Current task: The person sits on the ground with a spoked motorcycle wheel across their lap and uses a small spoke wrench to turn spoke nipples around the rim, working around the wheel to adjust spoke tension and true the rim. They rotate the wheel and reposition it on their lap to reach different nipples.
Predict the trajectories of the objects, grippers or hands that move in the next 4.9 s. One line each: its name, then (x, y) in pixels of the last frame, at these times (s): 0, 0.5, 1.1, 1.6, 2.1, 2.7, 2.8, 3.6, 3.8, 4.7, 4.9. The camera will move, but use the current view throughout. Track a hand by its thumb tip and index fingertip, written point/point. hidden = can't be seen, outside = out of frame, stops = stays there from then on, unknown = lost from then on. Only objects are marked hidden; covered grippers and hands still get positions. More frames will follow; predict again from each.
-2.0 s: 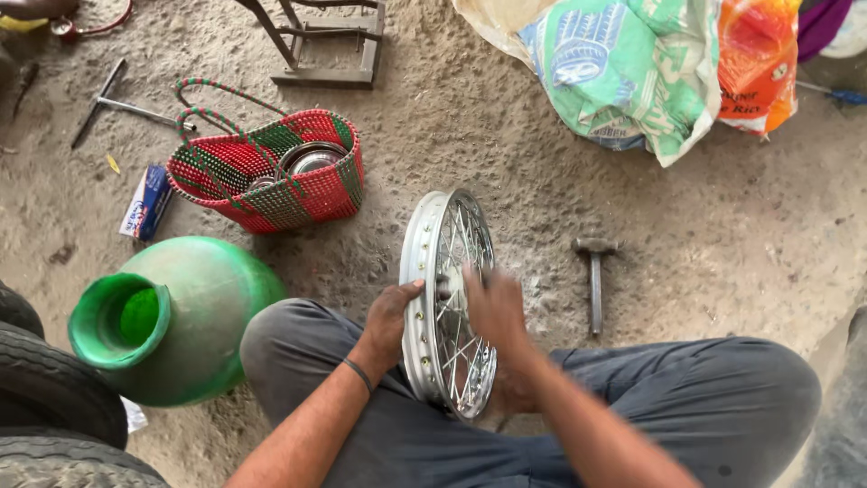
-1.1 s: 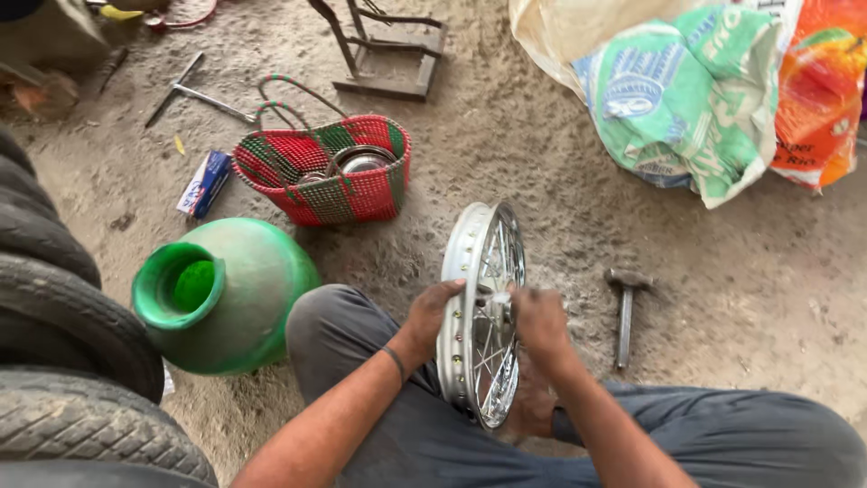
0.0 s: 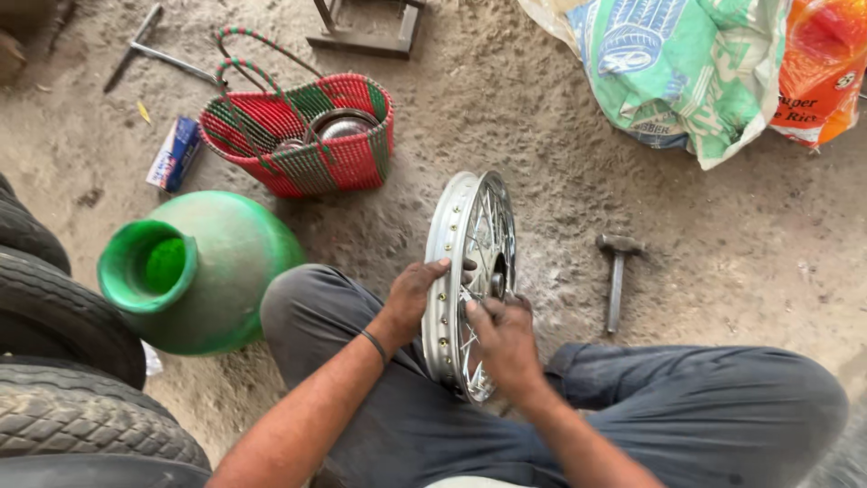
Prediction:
small metal spoke wrench: (467, 297) (465, 284) (485, 274) (438, 296) (411, 313) (413, 315) (414, 315) (424, 272) (427, 261) (451, 314) (496, 302)
left hand: (441, 259)/(467, 271) (431, 277)/(437, 271) (396, 257)/(419, 270) (387, 285)/(407, 287) (382, 296)/(392, 290) (398, 291)/(402, 281) (390, 295)/(399, 288) (386, 289)/(394, 292) (393, 292)/(397, 283) (408, 293)/(421, 313) (438, 279)/(447, 301)
right hand: (481, 307)/(484, 317) (475, 292)/(474, 272) (488, 274)/(480, 269) (448, 303)/(438, 293) (425, 325)/(426, 314) (431, 298)/(436, 285) (424, 327)/(423, 313) (439, 313)/(441, 304) (423, 268)/(435, 246) (459, 328)/(457, 314) (504, 313)/(498, 303)

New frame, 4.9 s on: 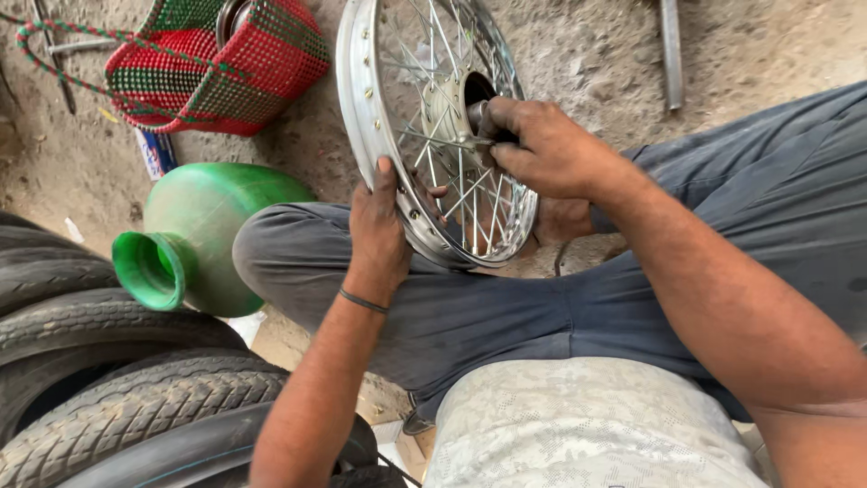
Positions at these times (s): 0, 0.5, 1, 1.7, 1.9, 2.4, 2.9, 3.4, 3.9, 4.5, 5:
small metal spoke wrench: (480, 142) (409, 172) (397, 171) (400, 181) (400, 182) (438, 135) (410, 114) (405, 96) (417, 118) (398, 86) (373, 162)
left hand: (381, 153)/(414, 170) (343, 121)/(371, 138) (339, 135)/(367, 137) (339, 135)/(367, 135) (340, 134)/(365, 141) (362, 138)/(384, 141) (361, 144)/(373, 142) (361, 142)/(374, 140) (361, 143)/(376, 142) (363, 143)/(374, 138) (341, 142)/(356, 145)
right hand: (493, 152)/(485, 142) (397, 158)/(398, 137) (389, 151)/(395, 132) (383, 159)/(388, 142) (390, 162)/(389, 140) (446, 144)/(446, 127) (408, 122)/(417, 111) (395, 109)/(407, 99) (406, 131)/(418, 125) (385, 103)/(403, 88) (401, 179)/(399, 152)

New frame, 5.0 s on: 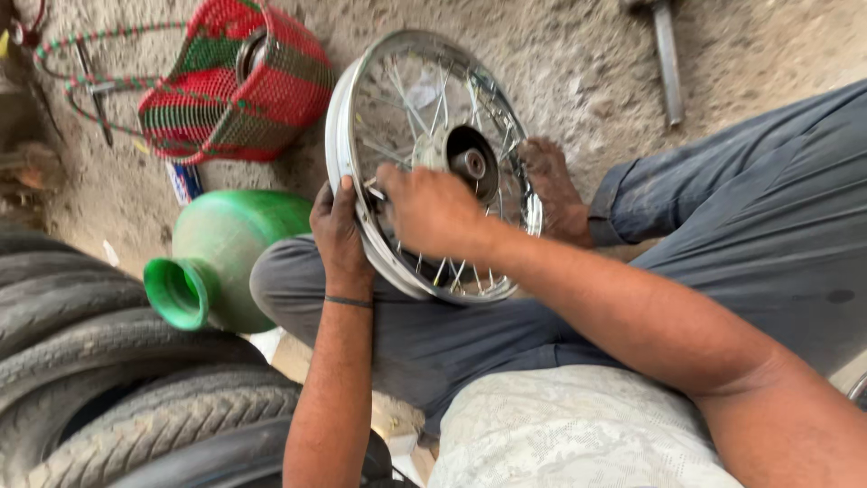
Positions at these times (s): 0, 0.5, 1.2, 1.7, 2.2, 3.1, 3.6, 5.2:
chrome spoked motorcycle wheel: (433, 165) (432, 168) (431, 166) (430, 164) (429, 166) (428, 153) (434, 150) (494, 128)
small metal spoke wrench: (377, 192) (377, 215) (369, 210) (396, 164) (383, 196) (423, 200) (433, 192) hidden
left hand: (345, 176)/(361, 176) (336, 196)/(361, 197) (338, 196)/(364, 200) (337, 197)/(365, 195) (338, 193)/(367, 192) (375, 190)/(401, 193) (392, 181)/(427, 181) (488, 121)/(497, 133)
right hand: (402, 207)/(400, 182) (385, 231)/(378, 213) (387, 221)/(377, 204) (408, 192)/(408, 182) (399, 223)/(400, 205) (443, 196)/(445, 189) (438, 167)/(435, 151) (550, 169)/(542, 130)

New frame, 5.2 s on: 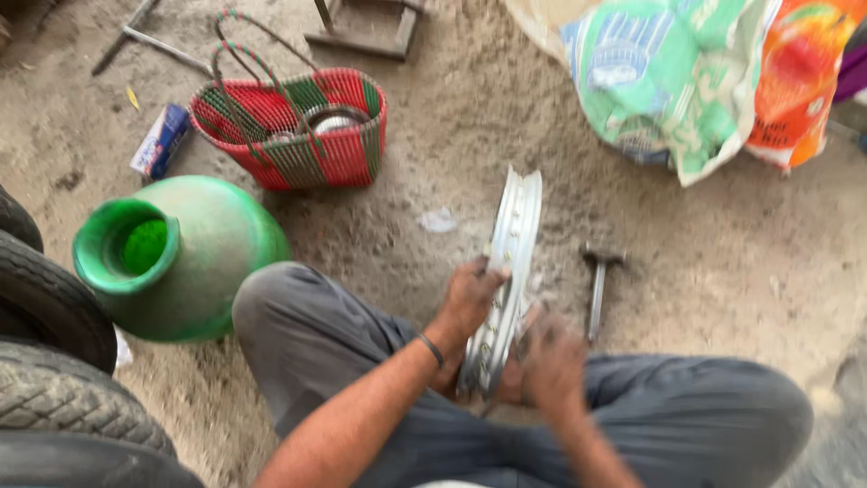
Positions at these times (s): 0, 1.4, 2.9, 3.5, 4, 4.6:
small metal spoke wrench: hidden (531, 267) (546, 264) (551, 275) (562, 275) (551, 279)
left hand: (506, 276)/(502, 287) (496, 264)/(505, 267) (517, 252)/(521, 266) (526, 255)/(527, 255) (538, 247)/(536, 260) (524, 258)/(521, 274)
right hand: (537, 329)/(542, 301) (547, 252)/(536, 273) (560, 248)/(557, 278) (562, 272)/(553, 289) (573, 275)/(576, 298) (564, 250)/(566, 263)

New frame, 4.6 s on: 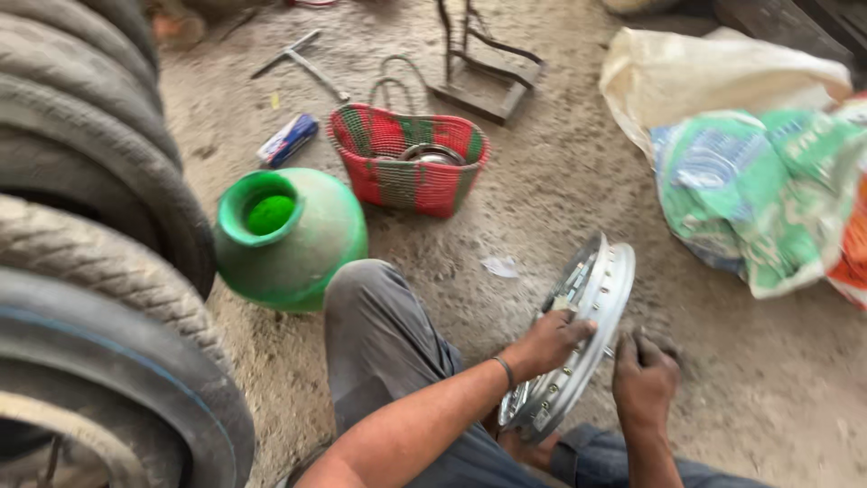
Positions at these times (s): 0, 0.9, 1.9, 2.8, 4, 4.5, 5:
chrome spoked motorcycle wheel: (569, 333) (567, 338) (567, 336) (562, 342) (601, 353) (594, 359) (574, 356)
small metal spoke wrench: (611, 352) (586, 375) (615, 328) (585, 363) (618, 393) (618, 380) (660, 375)
left hand: (591, 324)/(582, 340) (582, 320)/(575, 333) (584, 323)/(584, 327) (572, 329)/(571, 339) (606, 372)/(599, 356) (595, 371)/(594, 362) (567, 358)/(567, 349)
right hand: (631, 328)/(629, 342) (581, 390)/(583, 372) (629, 307)/(613, 320) (588, 373)/(586, 362) (618, 390)/(602, 370) (626, 384)/(618, 385) (661, 397)/(653, 392)

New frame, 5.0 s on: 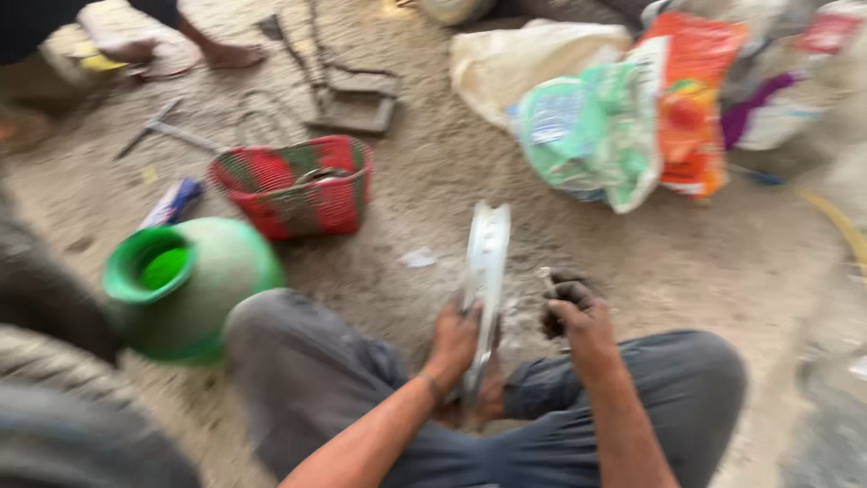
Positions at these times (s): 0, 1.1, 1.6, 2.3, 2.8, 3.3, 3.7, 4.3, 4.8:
chrome spoked motorcycle wheel: (484, 298) (475, 269) (457, 273) (433, 279) (437, 305) stops
small metal spoke wrench: (547, 283) (532, 295) (526, 294) (518, 292) (466, 293) (453, 272) (457, 274) (452, 270) (438, 295)
left hand: (478, 302)/(478, 296) (470, 240)/(468, 244) unknown
right hand: (553, 300)/(547, 299) (536, 295)/(538, 295) unknown

